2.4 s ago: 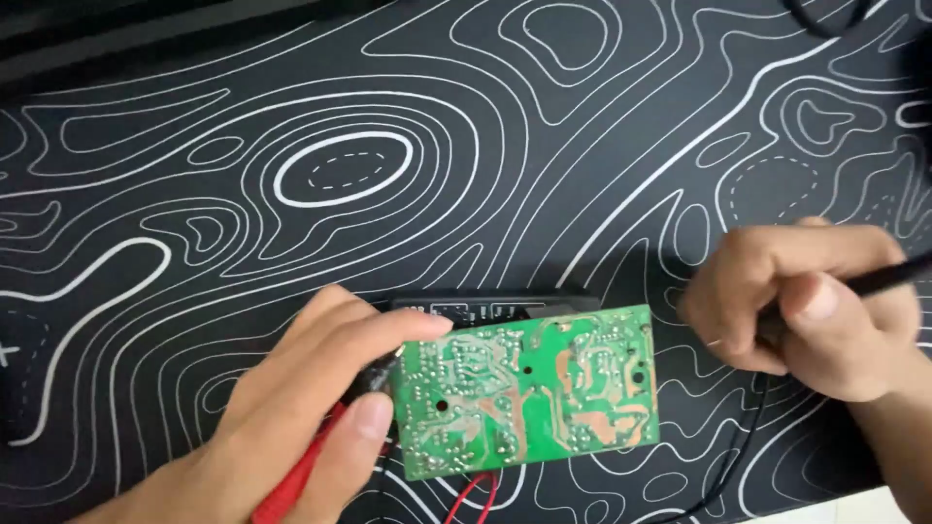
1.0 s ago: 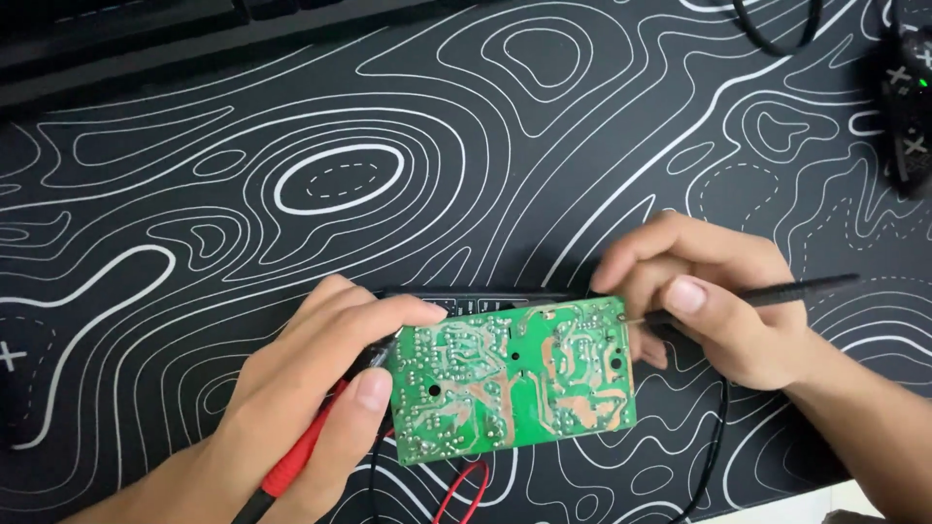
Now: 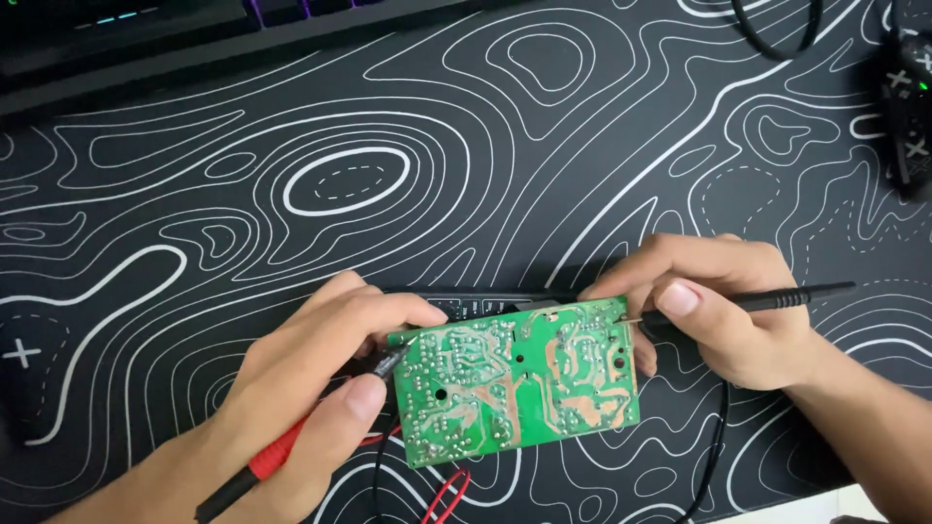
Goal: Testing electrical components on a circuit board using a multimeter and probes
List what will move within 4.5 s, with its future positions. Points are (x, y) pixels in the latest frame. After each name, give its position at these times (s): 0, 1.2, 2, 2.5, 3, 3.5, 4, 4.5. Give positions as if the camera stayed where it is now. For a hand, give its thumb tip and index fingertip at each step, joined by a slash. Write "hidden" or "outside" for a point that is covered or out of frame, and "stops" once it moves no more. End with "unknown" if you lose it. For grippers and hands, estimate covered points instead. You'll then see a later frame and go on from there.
black multimeter probe: (747, 301) (741, 300) (749, 296) (747, 295) (748, 296) (747, 307) (717, 332) (663, 408)
left hand: (371, 375)/(445, 328) (351, 367)/(443, 324) stops
right hand: (658, 292)/(591, 299) (653, 300)/(602, 288) (660, 313)/(655, 301) (672, 323)/(648, 304) (673, 321)/(646, 301) (705, 335)/(683, 307) (670, 355)/(649, 328) (667, 433)/(617, 391)

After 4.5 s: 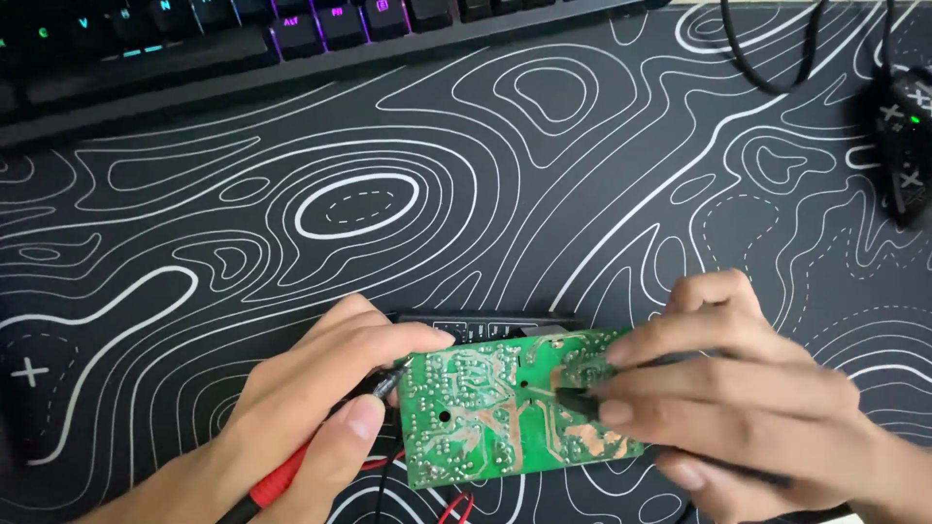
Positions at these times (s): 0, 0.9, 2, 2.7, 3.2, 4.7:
green circuit board: (524, 409) (489, 411) (495, 407) (486, 409) (495, 398) (517, 401)
black multimeter probe: (667, 438) (629, 448) (631, 439) (624, 392) (638, 296) (599, 267)
red multimeter probe: (290, 466) (277, 471) (285, 466) (278, 467) (282, 456) (301, 444)
right hand: (671, 464)/(622, 420) (618, 467)/(570, 421) (618, 453)/(576, 402) (583, 432)/(572, 375) (640, 312)/(619, 293) (601, 261)/(581, 262)

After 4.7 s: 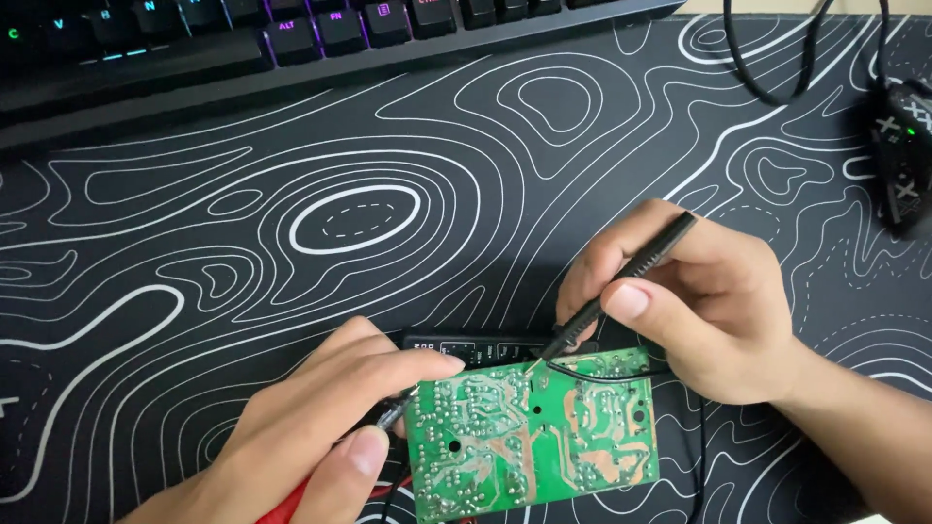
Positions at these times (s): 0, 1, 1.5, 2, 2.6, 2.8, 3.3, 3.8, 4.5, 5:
black multimeter probe: (612, 291) (617, 289) (637, 287) (648, 282) (653, 276) (655, 272) (671, 265) (691, 258) (690, 249) (641, 347)
red multimeter probe: (301, 492) (308, 490) (320, 479) (320, 476) (333, 457) (341, 448) (356, 433) (362, 432) (360, 425) (309, 493)
left hand: (374, 417)/(459, 371) (378, 427)/(452, 364) (377, 423)/(450, 374) (377, 423)/(451, 374) (373, 428)/(446, 375) (381, 426)/(449, 375) (381, 421)/(444, 375) (381, 436)/(441, 370) (378, 435)/(434, 371) (380, 419)/(461, 367)
right hand: (614, 285)/(592, 284) (619, 276)/(600, 281) (636, 280)/(613, 283) (647, 270)/(627, 278) (649, 262)/(628, 268) (653, 260)/(632, 273) (668, 250)/(651, 264) (683, 244)/(669, 265) (680, 230)/(666, 255) (638, 372)/(608, 345)

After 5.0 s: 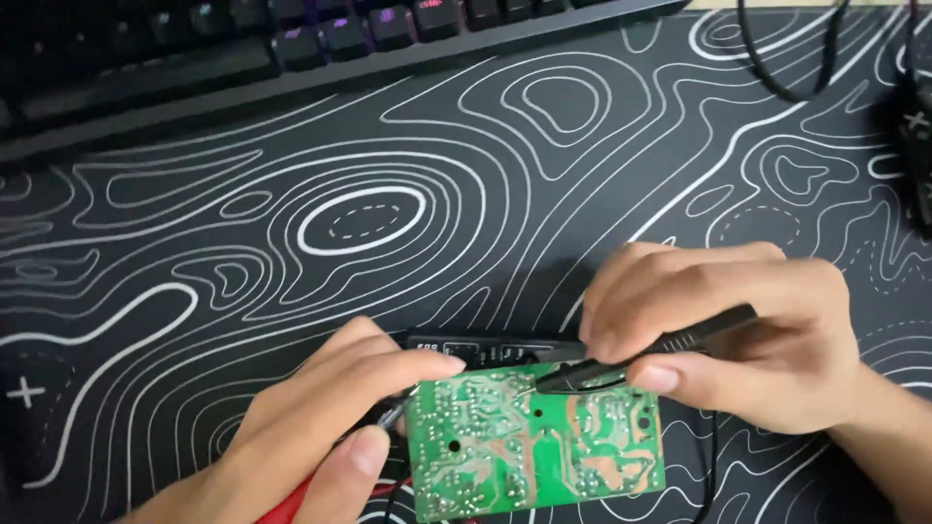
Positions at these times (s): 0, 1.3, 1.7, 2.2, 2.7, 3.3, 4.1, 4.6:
black multimeter probe: (641, 352) (654, 449) (654, 439) (665, 411) (709, 337) (685, 372) (684, 403) (686, 413)
red multimeter probe: (304, 491) (287, 515) (279, 517) (290, 503) (297, 492) (298, 494) (297, 499) (302, 493)
right hand: (637, 378)/(607, 350) (628, 459)/(594, 434) (632, 450)/(598, 421) (599, 424)/(576, 386) (663, 365)/(639, 325) (628, 404)/(595, 370) (620, 422)/(598, 397) (619, 426)/(599, 393)

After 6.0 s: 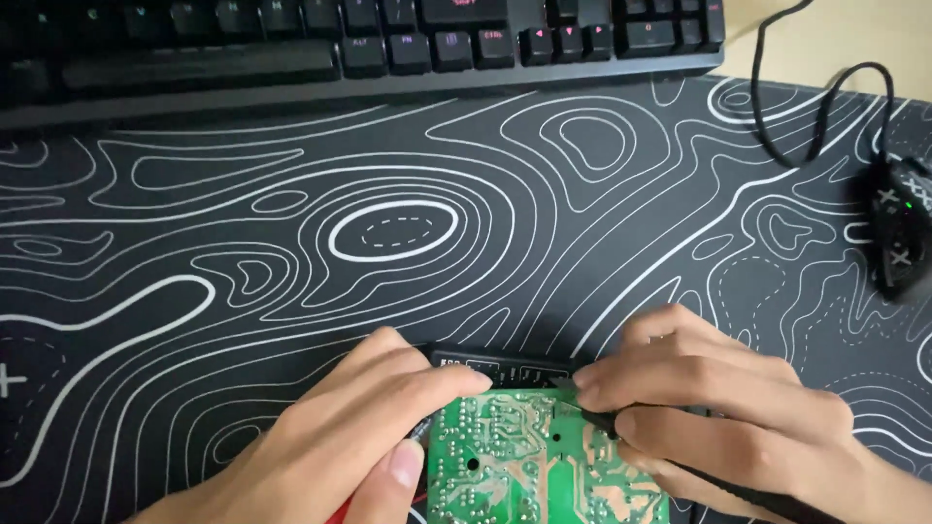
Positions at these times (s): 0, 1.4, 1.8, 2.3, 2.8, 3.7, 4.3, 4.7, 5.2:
black multimeter probe: (695, 469) (701, 465) (704, 461) (719, 456) (708, 456) (721, 456) (717, 450) (720, 449) (723, 456)
red multimeter probe: (344, 508) (413, 435) (414, 436) (411, 434) (411, 437) (408, 437) (414, 436) (411, 440) (407, 445)
right hand: (628, 440)/(618, 430) (621, 431)/(593, 437) (625, 438)/(591, 436) (636, 429)/(605, 439) (620, 438)/(590, 435) (640, 410)/(603, 435) (625, 430)/(593, 426) (623, 420)/(602, 433) (624, 433)/(594, 427)

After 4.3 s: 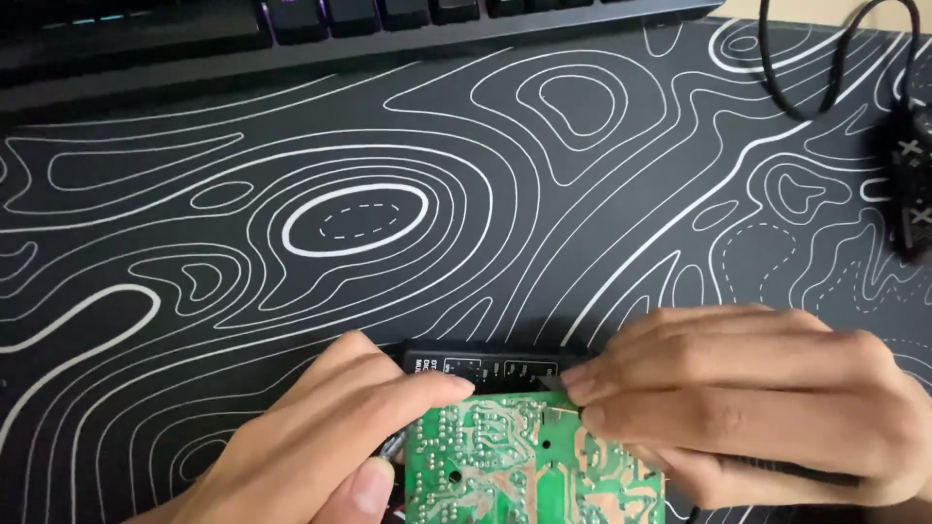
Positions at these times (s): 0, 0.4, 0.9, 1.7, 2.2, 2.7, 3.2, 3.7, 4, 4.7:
black multimeter probe: (724, 458) (728, 455) (731, 464) (727, 458) (729, 450) (722, 447) (711, 446) (717, 447) (711, 447) (706, 449)
red multimeter probe: (390, 447) (389, 449) (386, 454) (388, 453) (386, 452) (390, 452) (383, 466) stops
left hand: (385, 459)/(470, 385) (394, 460)/(468, 388) (392, 467)/(463, 391) (402, 466)/(460, 389) (399, 459)/(459, 386) (403, 458)/(463, 385) (356, 490)/(466, 395) (357, 486)/(464, 397) (375, 477)/(469, 400) (361, 480)/(466, 401)
right hand: (620, 436)/(584, 430) (617, 424)/(594, 438) (618, 440)/(586, 431) (610, 440)/(582, 435) (596, 422)/(588, 435) (610, 433)/(575, 438) (606, 425)/(581, 442) (601, 428)/(591, 436) (590, 428)/(587, 438) (599, 421)/(580, 428)

